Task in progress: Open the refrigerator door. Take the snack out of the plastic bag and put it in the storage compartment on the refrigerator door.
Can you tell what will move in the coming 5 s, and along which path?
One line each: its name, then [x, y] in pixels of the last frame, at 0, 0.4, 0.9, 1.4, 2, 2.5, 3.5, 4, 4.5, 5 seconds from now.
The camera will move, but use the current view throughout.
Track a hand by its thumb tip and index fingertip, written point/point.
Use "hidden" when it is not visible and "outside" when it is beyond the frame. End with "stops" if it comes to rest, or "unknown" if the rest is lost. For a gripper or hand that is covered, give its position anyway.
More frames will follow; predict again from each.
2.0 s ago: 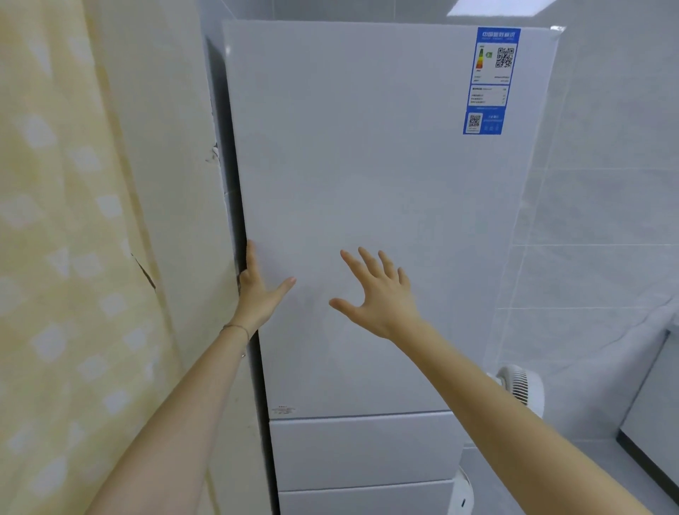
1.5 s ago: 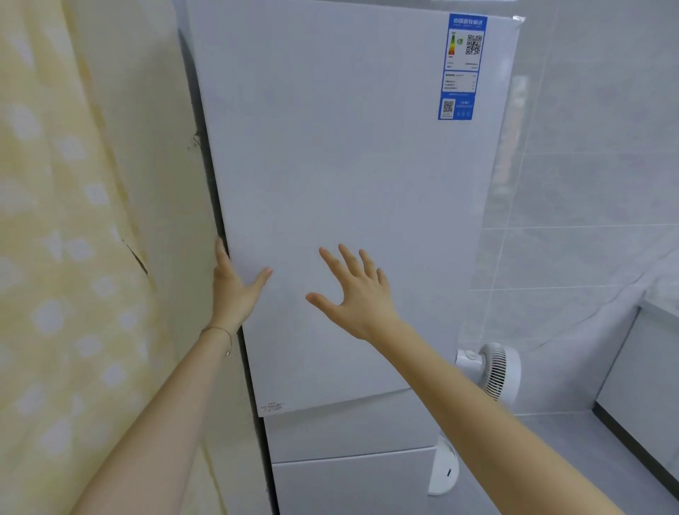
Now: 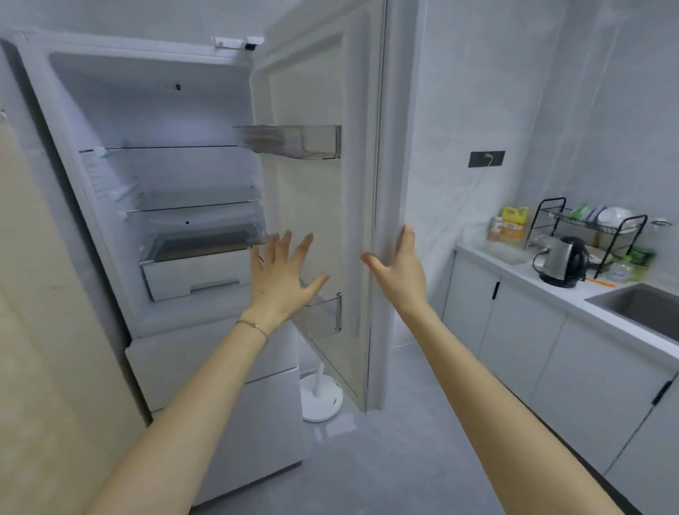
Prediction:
white refrigerator door: [334, 207] [354, 193] [349, 188] stops
left hand: [328, 272]/[308, 235] [356, 270]/[341, 235] [371, 261]/[362, 226] [409, 300]/[416, 258] outside outside unknown
right hand: [363, 252]/[403, 222] [421, 233]/[453, 211] [422, 255]/[449, 215] [446, 311]/[481, 268] outside outside unknown

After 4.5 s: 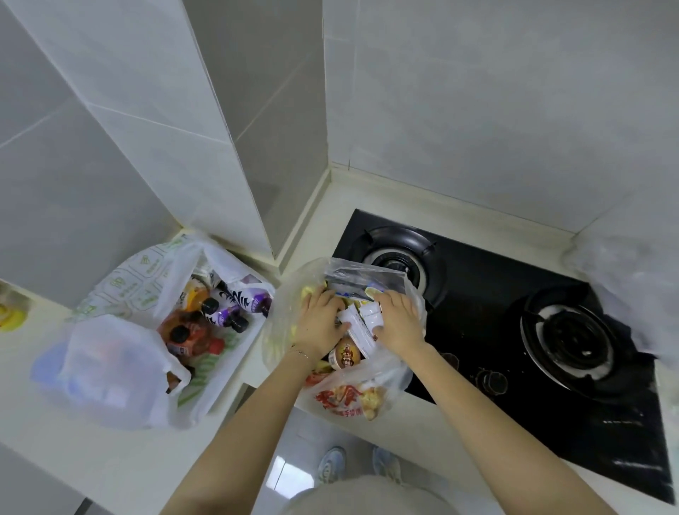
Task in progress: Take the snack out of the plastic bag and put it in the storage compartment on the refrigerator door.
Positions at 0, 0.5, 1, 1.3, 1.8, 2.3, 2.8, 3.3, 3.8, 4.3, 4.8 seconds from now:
white stick snack packet with fine print: [358, 330] [358, 330] [368, 344] [361, 333] [345, 302] [342, 290] [321, 299] [336, 306] outside hidden hidden
white stick snack packet with red logo: [372, 317] [375, 316] [382, 320] [381, 315] [365, 313] [364, 303] [376, 321] [382, 293] [378, 407] outside hidden
left hand: [347, 323]/[343, 311] [355, 333]/[350, 312] [352, 333]/[353, 327] [342, 315]/[341, 308] [342, 279]/[328, 280] [351, 295]/[355, 287] [328, 299]/[330, 295] [340, 300]/[333, 291] [350, 460]/[334, 449] unknown
right hand: [373, 326]/[375, 294] [381, 314]/[384, 296] [384, 318]/[380, 309] [382, 312]/[380, 301] [357, 304]/[355, 293] [358, 285]/[357, 281] [370, 304]/[366, 295] [374, 295]/[384, 275] [374, 420]/[367, 380] outside unknown

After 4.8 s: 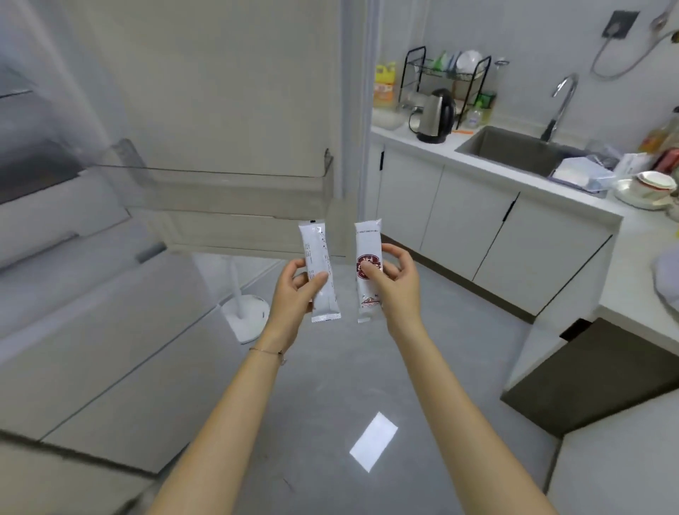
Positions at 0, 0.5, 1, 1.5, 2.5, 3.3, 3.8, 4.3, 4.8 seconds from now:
white stick snack packet with fine print: [319, 271] [149, 229] [74, 100] [146, 128] [153, 191] hidden hidden hidden hidden
white stick snack packet with red logo: [369, 270] [191, 220] [146, 101] [203, 132] [210, 193] [215, 188] [219, 184] hidden hidden
left hand: [325, 275]/[318, 266] [156, 232]/[148, 221] [76, 105]/[66, 92] [144, 132]/[147, 125] [163, 167]/[169, 174] [253, 182]/[284, 139] [464, 252]/[508, 187] outside outside
right hand: [363, 266]/[376, 249] [182, 215]/[195, 193] [147, 101]/[151, 81] [203, 127]/[198, 114] [197, 168]/[197, 174] [285, 189]/[315, 141] [500, 272]/[573, 215] outside outside

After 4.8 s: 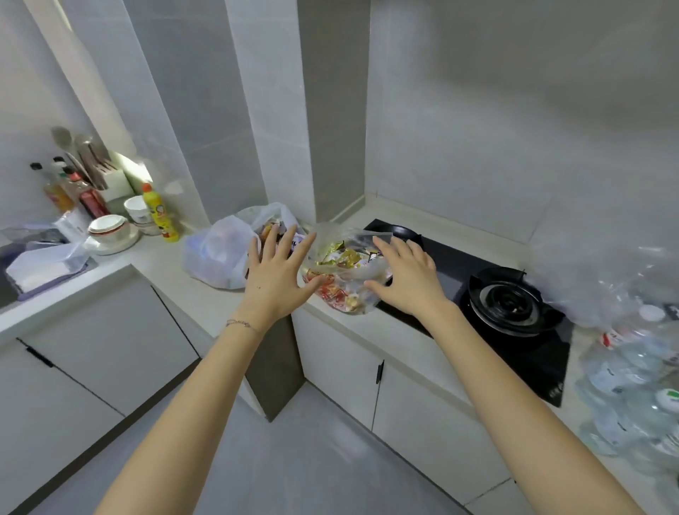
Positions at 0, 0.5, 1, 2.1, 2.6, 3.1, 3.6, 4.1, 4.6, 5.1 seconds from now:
gold and white snack pouch: [346, 258] [346, 258] [346, 258] [347, 247] [339, 219] [320, 219] [285, 251] [140, 429] hidden hidden
black stick snack packet: hidden [373, 255] [373, 255] [367, 255] [362, 235] [354, 231] [311, 250] [169, 384] hidden hidden
left hand: [324, 273]/[311, 232] [343, 234]/[332, 211] [351, 238]/[341, 223] [343, 254]/[341, 246] [342, 220]/[339, 220] [320, 215]/[318, 217] [289, 250]/[279, 249] [139, 421]/[103, 435] unknown
right hand: [366, 278]/[378, 233] [368, 241]/[376, 214] [371, 245]/[373, 226] [370, 246]/[370, 247] [358, 220]/[355, 220] [347, 222]/[344, 215] [306, 241]/[304, 237] [167, 383]/[145, 374] unknown

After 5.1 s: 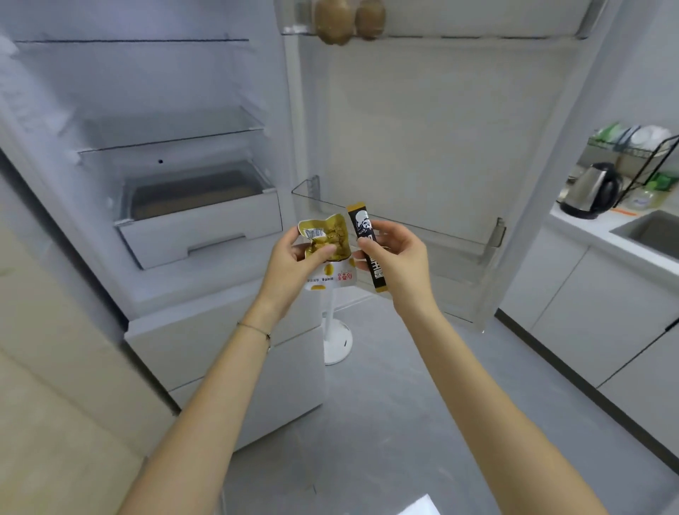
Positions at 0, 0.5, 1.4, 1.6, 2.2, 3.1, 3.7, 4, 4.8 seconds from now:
gold and white snack pouch: [327, 253] [317, 143] [315, 206] [316, 208] [322, 211] hidden hidden hidden hidden
black stick snack packet: [369, 247] [367, 164] [382, 255] [388, 254] [388, 254] [388, 254] hidden hidden hidden
left hand: [334, 246]/[327, 230] [321, 150]/[314, 138] [333, 215]/[336, 213] [337, 214]/[343, 214] [378, 182]/[399, 149] outside outside outside outside
right hand: [362, 242]/[365, 226] [361, 149]/[363, 137] [356, 222]/[353, 221] [357, 214]/[355, 216] [400, 184]/[431, 151] outside unknown

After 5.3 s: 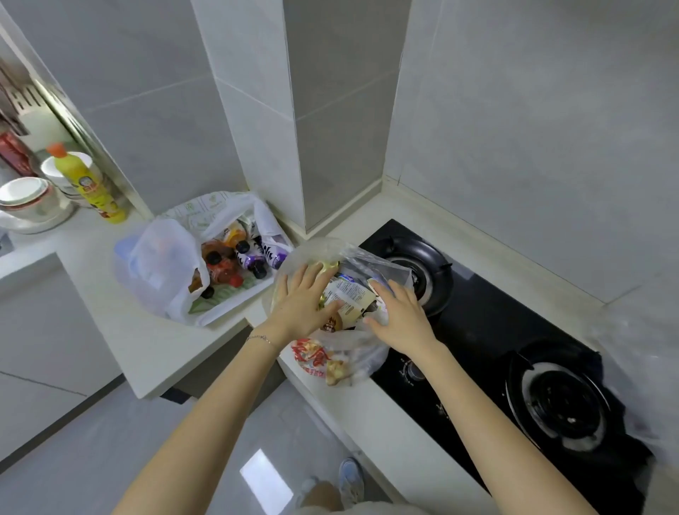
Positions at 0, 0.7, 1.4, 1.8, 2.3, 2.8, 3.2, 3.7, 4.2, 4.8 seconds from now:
small colorful candy packets with blue edge: hidden hidden [379, 296] [395, 286] [404, 291] [378, 280] [384, 287] [391, 299] [391, 294] [374, 257]
pale yellow snack bag with white label: [349, 296] [349, 296] [349, 296] [349, 296] [349, 296] [349, 296] [349, 296] [354, 300] [350, 286] [333, 246]
left hand: [340, 296]/[336, 262] [335, 282]/[339, 258] [351, 296]/[359, 272] [368, 290]/[384, 277] [376, 291]/[381, 284] [375, 284]/[374, 273] [353, 302]/[359, 275] [343, 301]/[359, 274] [345, 279]/[352, 275] [322, 231]/[325, 229]
right hand: [364, 317]/[373, 277] [372, 299]/[388, 272] [384, 305]/[379, 296] [397, 281]/[402, 276] [407, 288]/[409, 285] [384, 270]/[382, 270] [385, 278]/[385, 279] [392, 288]/[392, 292] [392, 283]/[393, 285] [371, 253]/[371, 250]

